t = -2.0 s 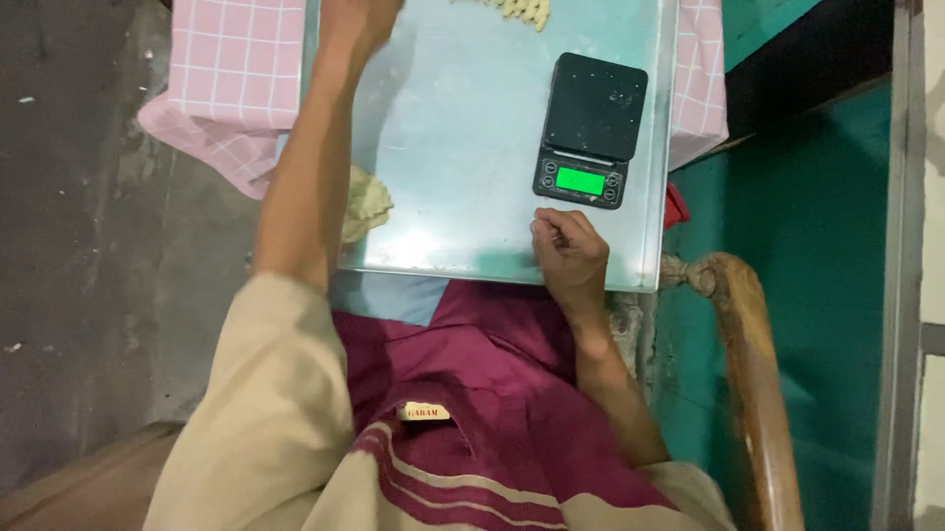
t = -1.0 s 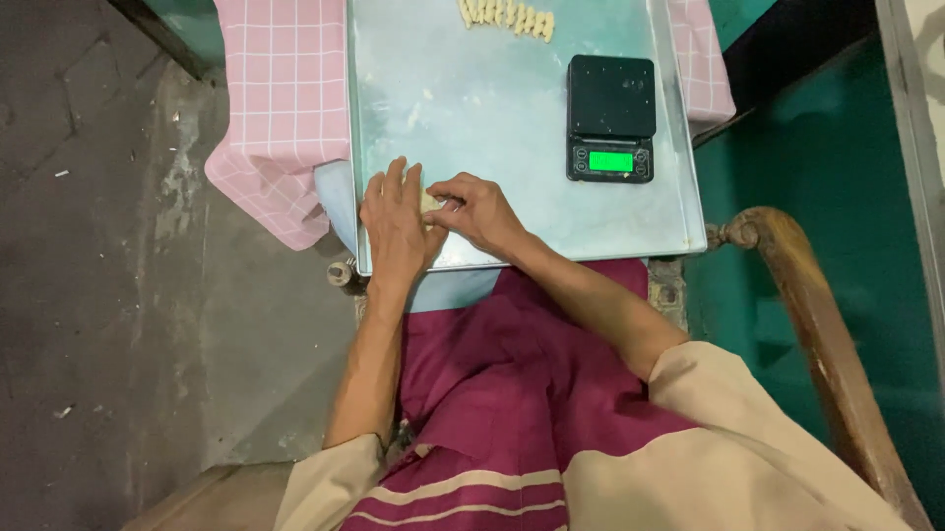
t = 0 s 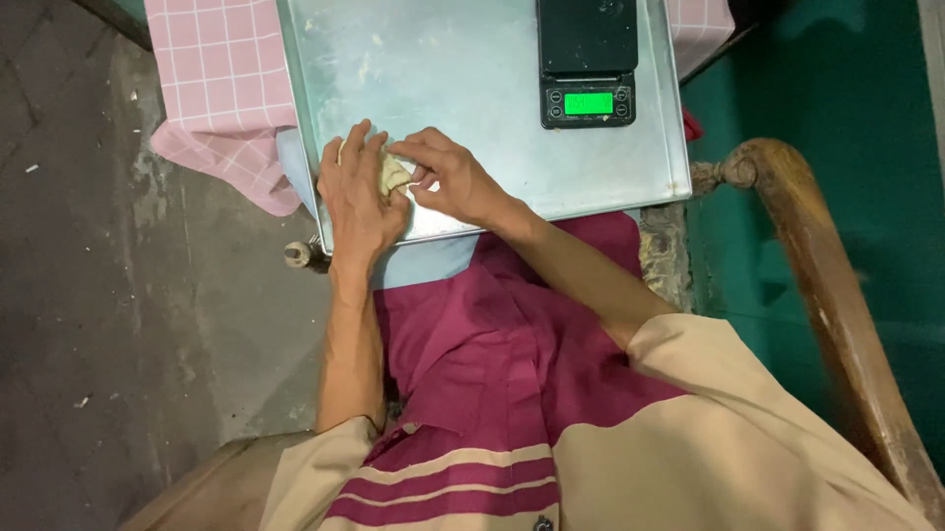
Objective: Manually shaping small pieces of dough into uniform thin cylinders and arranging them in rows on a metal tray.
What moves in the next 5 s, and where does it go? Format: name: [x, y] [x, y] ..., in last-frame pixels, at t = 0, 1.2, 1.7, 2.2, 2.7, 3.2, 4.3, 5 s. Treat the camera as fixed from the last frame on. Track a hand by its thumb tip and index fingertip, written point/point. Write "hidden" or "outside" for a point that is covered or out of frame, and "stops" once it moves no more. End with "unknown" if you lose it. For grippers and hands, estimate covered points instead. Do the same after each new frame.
small piece of dough: hidden [489, 164] [601, 53] [577, 61] [580, 92] [580, 92] [445, 159] [455, 156]
left hand: [400, 193]/[385, 136] [391, 193]/[403, 156] [399, 194]/[403, 155] [391, 198]/[381, 140] [400, 193]/[393, 148] [392, 192]/[397, 162] [453, 154]/[447, 137] [453, 151]/[458, 152]
right hand: [409, 187]/[391, 155] [484, 173]/[491, 161] [603, 59]/[611, 40] [580, 49]/[582, 28] [414, 187]/[411, 180] [487, 142]/[482, 131] [456, 152]/[458, 140] [461, 159]/[464, 139]

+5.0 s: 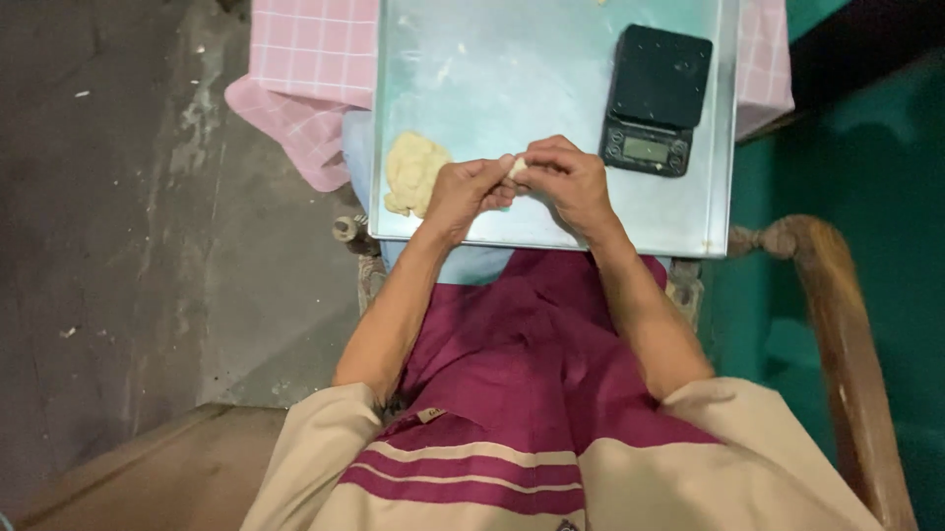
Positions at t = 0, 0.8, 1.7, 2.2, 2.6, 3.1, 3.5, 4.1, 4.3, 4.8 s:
small piece of dough: [517, 168] [522, 161] [515, 177] [504, 183] [513, 181] [553, 161] [538, 167] [517, 175] stops
left hand: [511, 164]/[513, 166] [516, 165]/[514, 162] [508, 173]/[511, 176] [519, 181]/[518, 175] [511, 183]/[498, 148] [506, 168]/[508, 155] [520, 191]/[516, 156] [516, 183]/[506, 166] [507, 173]/[507, 167] [502, 172]/[506, 171]
right hand: [517, 173]/[524, 155] [524, 168]/[525, 162] [520, 177]/[521, 173] [501, 187]/[506, 159] [498, 190]/[498, 169] [538, 155]/[529, 166] [526, 170]/[516, 157] [520, 175]/[515, 172] [515, 171]/[514, 160] [512, 178]/[515, 162]

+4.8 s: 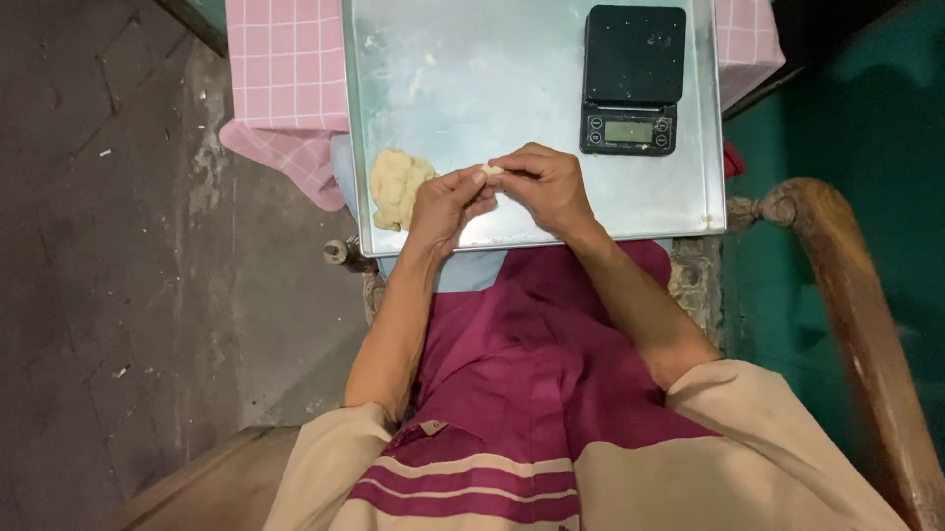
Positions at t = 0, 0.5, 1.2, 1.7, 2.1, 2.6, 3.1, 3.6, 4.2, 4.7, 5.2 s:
small piece of dough: [492, 170] [491, 179] [498, 196] [496, 173] [513, 185] hidden hidden [472, 155] [486, 154] hidden hidden
left hand: [483, 173]/[488, 171] [482, 175]/[494, 181] [508, 201]/[499, 177] [472, 150]/[505, 170] [502, 166]/[520, 143] [458, 132]/[493, 83] [495, 144]/[528, 122] [422, 124]/[465, 88] [476, 151]/[481, 142] [471, 187]/[470, 168] [467, 190]/[467, 168]
right hand: [490, 178]/[491, 162] [494, 181]/[491, 166] [505, 182]/[503, 190] [502, 175]/[504, 159] [499, 145]/[497, 83] [519, 132]/[532, 27] [497, 143]/[518, 43] [476, 169]/[467, 141] [481, 168]/[475, 137] [504, 154]/[499, 112] [462, 92]/[471, 38]

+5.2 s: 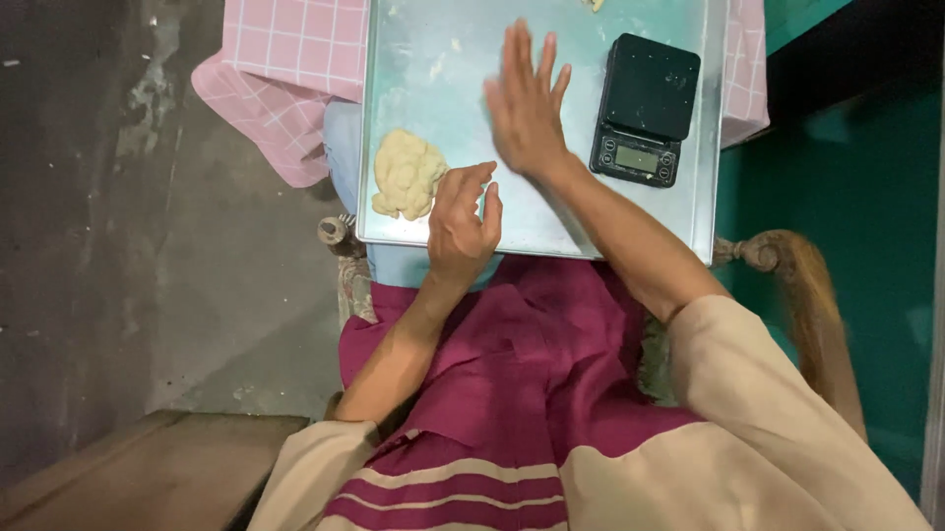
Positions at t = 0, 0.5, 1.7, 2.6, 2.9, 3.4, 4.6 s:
left hand: [490, 184]/[495, 162] [485, 181]/[492, 160] [488, 183]/[486, 159] [494, 139]/[493, 147] [546, 158]/[521, 106] [566, 3]/outside [574, 52]/outside
right hand: [494, 82]/[512, 28] [469, 119]/[480, 62] [433, 4]/outside [687, 166]/[737, 144] [692, 172]/[730, 149] [694, 169]/[725, 154] [699, 166]/[719, 156]

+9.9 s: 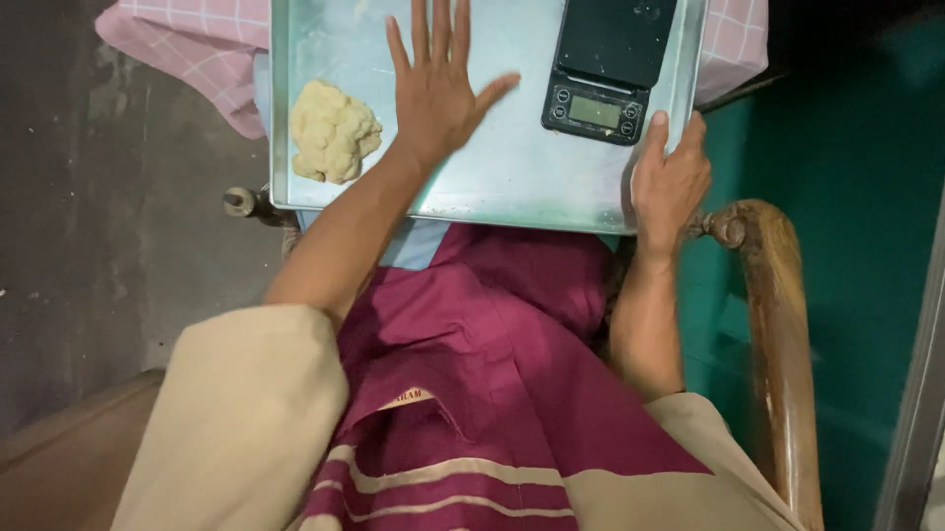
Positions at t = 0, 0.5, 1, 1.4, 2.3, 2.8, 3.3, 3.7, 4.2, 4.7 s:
small piece of dough: hidden hidden hidden hidden hidden hidden [456, 91] [473, 21] [471, 46] [472, 47]
left hand: [518, 75]/outside [518, 125]/[485, 45] outside outside outside [490, 86]/[463, 17] [445, 97]/[441, 89] [448, 32]/outside [469, 88]/[461, 33] [437, 44]/[430, 57]
right hand: [664, 110]/[693, 109] [664, 119]/[691, 120] [655, 127]/[679, 125] [652, 128]/[689, 122] [655, 122]/[675, 130] [664, 124]/[695, 109] [465, 101]/[460, 74] [494, 28]/outside [476, 84]/[482, 28] [490, 46]/[495, 50]

